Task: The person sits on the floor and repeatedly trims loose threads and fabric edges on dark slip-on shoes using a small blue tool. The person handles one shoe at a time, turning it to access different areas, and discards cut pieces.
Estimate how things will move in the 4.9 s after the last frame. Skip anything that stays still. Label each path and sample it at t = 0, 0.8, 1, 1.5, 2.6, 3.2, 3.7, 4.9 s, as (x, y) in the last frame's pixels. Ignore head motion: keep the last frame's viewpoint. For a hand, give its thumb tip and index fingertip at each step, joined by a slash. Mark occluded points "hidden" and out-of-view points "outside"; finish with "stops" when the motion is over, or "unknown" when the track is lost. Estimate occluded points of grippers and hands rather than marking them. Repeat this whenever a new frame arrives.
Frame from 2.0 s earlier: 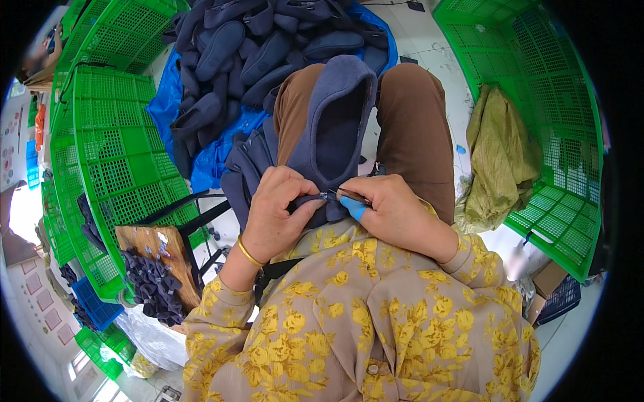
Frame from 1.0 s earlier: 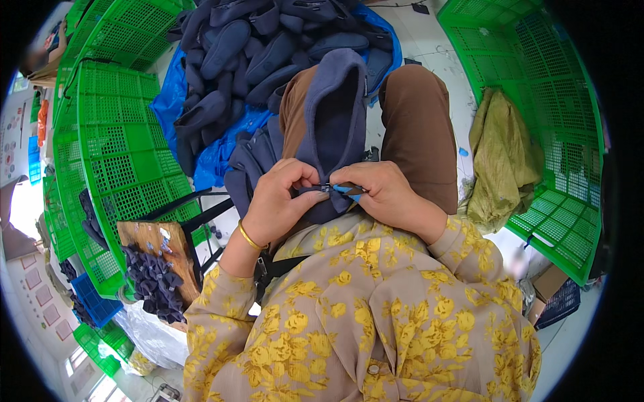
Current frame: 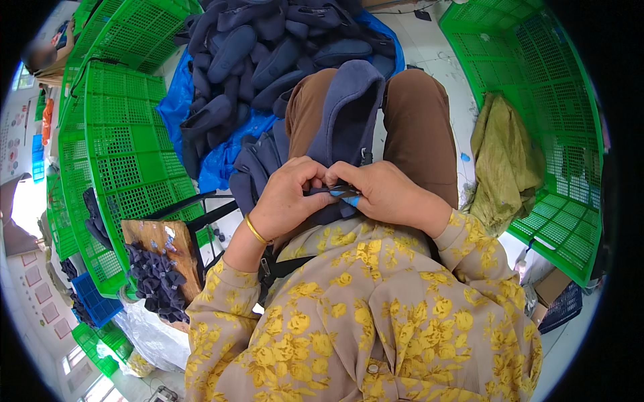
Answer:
small black thread snips: (343, 191) (376, 188) (397, 169) (364, 195) (341, 199) (345, 202) (342, 196) (340, 188)
right hand: (351, 191)/(334, 179) (359, 194)/(360, 187) (372, 172)/(371, 176) (363, 203)/(350, 195) (350, 207)/(350, 198) (357, 208)/(347, 197) (353, 205)/(341, 193) (337, 200)/(339, 180)

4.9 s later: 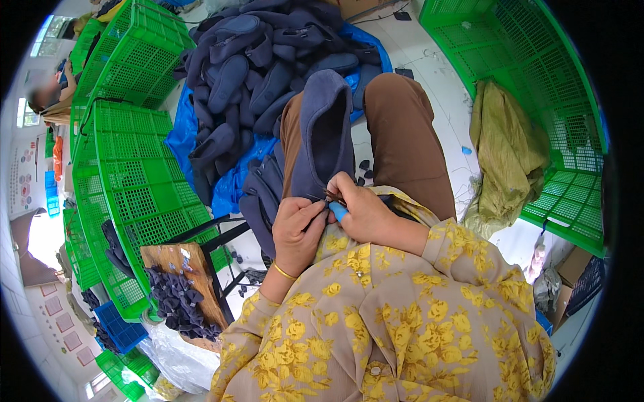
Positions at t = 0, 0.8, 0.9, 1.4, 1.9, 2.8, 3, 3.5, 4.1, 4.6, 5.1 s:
navy slip-on shoe with bow: (323, 143) (324, 142) (324, 141) (322, 141) (325, 141) (329, 128) (322, 140) (322, 135) (351, 189) (362, 185) (361, 185)
small black thread snips: (335, 198) (324, 185) (326, 195) (320, 197) (323, 189) (312, 170) (339, 156) (369, 144) (413, 154) (391, 169) (397, 175)
left hand: (322, 214)/(322, 205) (323, 213)/(319, 207) (322, 213)/(318, 206) (321, 212)/(319, 205) (322, 211)/(320, 205) (328, 213)/(323, 208) (314, 210)/(312, 204) (306, 174)/(312, 159) (348, 168)/(339, 163) (363, 165)/(360, 161) (351, 163)/(349, 159)
right hand: (334, 210)/(333, 190) (330, 197)/(328, 192) (334, 197)/(329, 193) (337, 195)/(324, 190) (328, 194)/(321, 183) (317, 170)/(307, 161) (315, 168)/(312, 168) (342, 157)/(338, 157) (392, 158)/(388, 156) (389, 175)/(383, 156) (390, 181)/(386, 164)

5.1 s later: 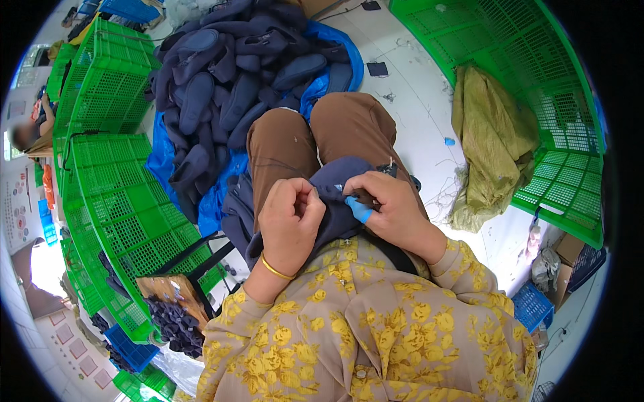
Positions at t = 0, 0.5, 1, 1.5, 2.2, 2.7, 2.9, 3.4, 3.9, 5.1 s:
navy slip-on shoe with bow: (328, 211) (330, 211) (329, 211) (322, 214) (318, 219) (308, 222) (310, 219) (311, 204) (311, 204) (326, 206)
small black thread snips: (363, 200) (360, 208) (350, 201) (384, 195) (398, 210) (376, 203) (376, 198) (375, 204) (374, 210) (498, 271)
left hand: (312, 194)/(309, 190) (322, 208)/(323, 196) (319, 199)/(322, 192) (310, 184)/(311, 180) (318, 190)/(318, 199) (271, 163)/(266, 154) (244, 148)/(245, 149) (220, 154)/(209, 143) (227, 108)/(228, 95) (328, 162)/(328, 156)
right hand: (357, 206)/(350, 190) (357, 210)/(347, 197) (359, 203)/(339, 189) (367, 203)/(366, 188) (371, 217)/(375, 186) (362, 205)/(361, 190) (371, 198)/(360, 184) (377, 181)/(373, 161) (374, 212)/(368, 199) (495, 270)/(498, 276)

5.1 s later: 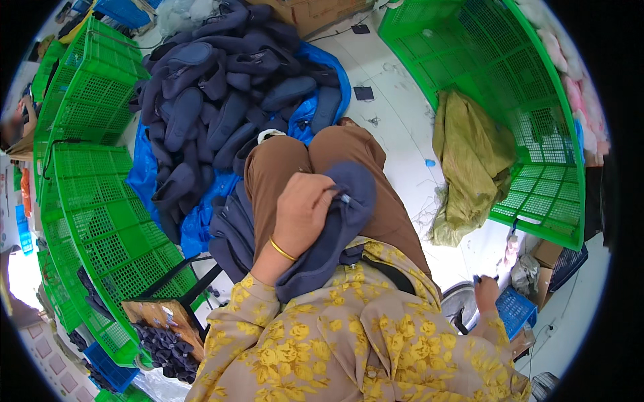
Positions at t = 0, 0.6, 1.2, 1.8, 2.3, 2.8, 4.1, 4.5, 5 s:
small black thread snips: (479, 280) (397, 238) (405, 218) (411, 210) (373, 208) (369, 210) (356, 214) (352, 216) (348, 200)
left hand: (330, 190)/(330, 184) (333, 176)/(329, 175) (333, 176)/(328, 179) (354, 210)/(342, 184) (330, 191)/(328, 187) stops
right hand: (476, 280)/(480, 284) (366, 231)/(387, 238) (364, 220)/(387, 232) (412, 209)/(412, 201) (358, 213)/(356, 213) (353, 212)/(352, 211) (355, 217)/(346, 205) (356, 221)/(348, 206) (346, 207)/(346, 190)

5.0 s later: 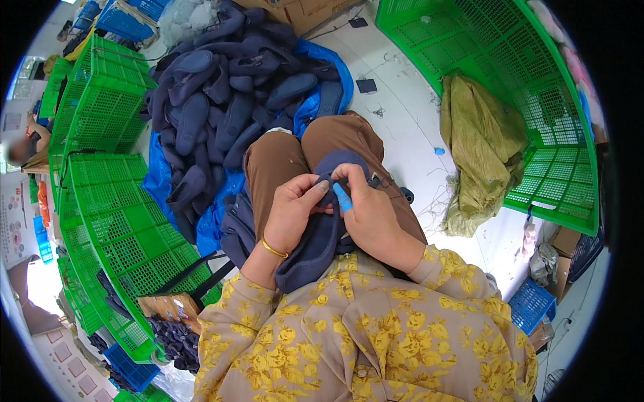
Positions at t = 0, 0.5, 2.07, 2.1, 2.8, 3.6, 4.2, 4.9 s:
navy slip-on shoe with bow: (320, 221) (321, 224) (322, 221) (321, 221) (322, 218) (329, 211) (331, 211) (334, 207)
small black thread snips: (344, 189) (374, 166) (549, 221) (553, 223) (404, 152) (489, 175) (397, 185) (381, 203)
left hand: (324, 183)/(332, 184) (330, 184)/(335, 181) (329, 199)/(329, 198) (327, 200)/(328, 199) (317, 195)/(320, 196) (333, 185)/(308, 191) (330, 192)/(328, 189) (344, 214)/(345, 215)
right hand: (342, 196)/(340, 179) (345, 191)/(335, 183) (557, 223)/(558, 203) (517, 203)/(512, 182) (379, 156)/(373, 152) (483, 166)/(482, 166) (387, 184)/(386, 172) (377, 206)/(360, 191)

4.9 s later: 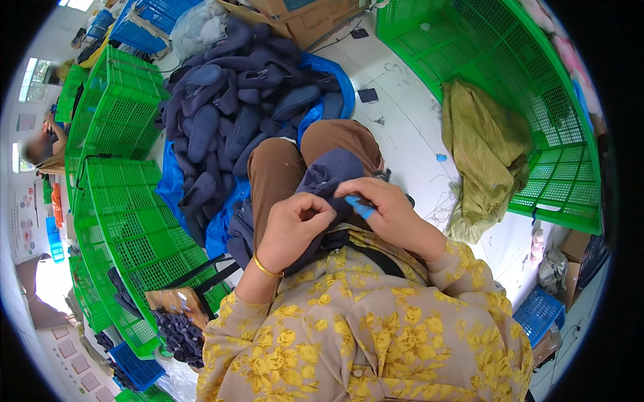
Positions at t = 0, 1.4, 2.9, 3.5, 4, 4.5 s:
navy slip-on shoe with bow: (320, 206) (324, 205) (318, 210) (313, 209) (295, 194) (100, 253)
small black thread snips: (363, 202) (508, 162) (373, 170) (383, 181) (392, 190) (404, 163)
left hand: (330, 213)/(331, 214) (324, 195)/(320, 193) (319, 185)/(318, 188) (304, 187)/(297, 175) (267, 199)/(263, 194) (104, 273)/(109, 268)
right hand: (361, 205)/(342, 191) (512, 149)/(512, 148) (355, 201)/(353, 192) (352, 192)/(358, 164) (380, 191)/(377, 180) (387, 168)/(385, 167)

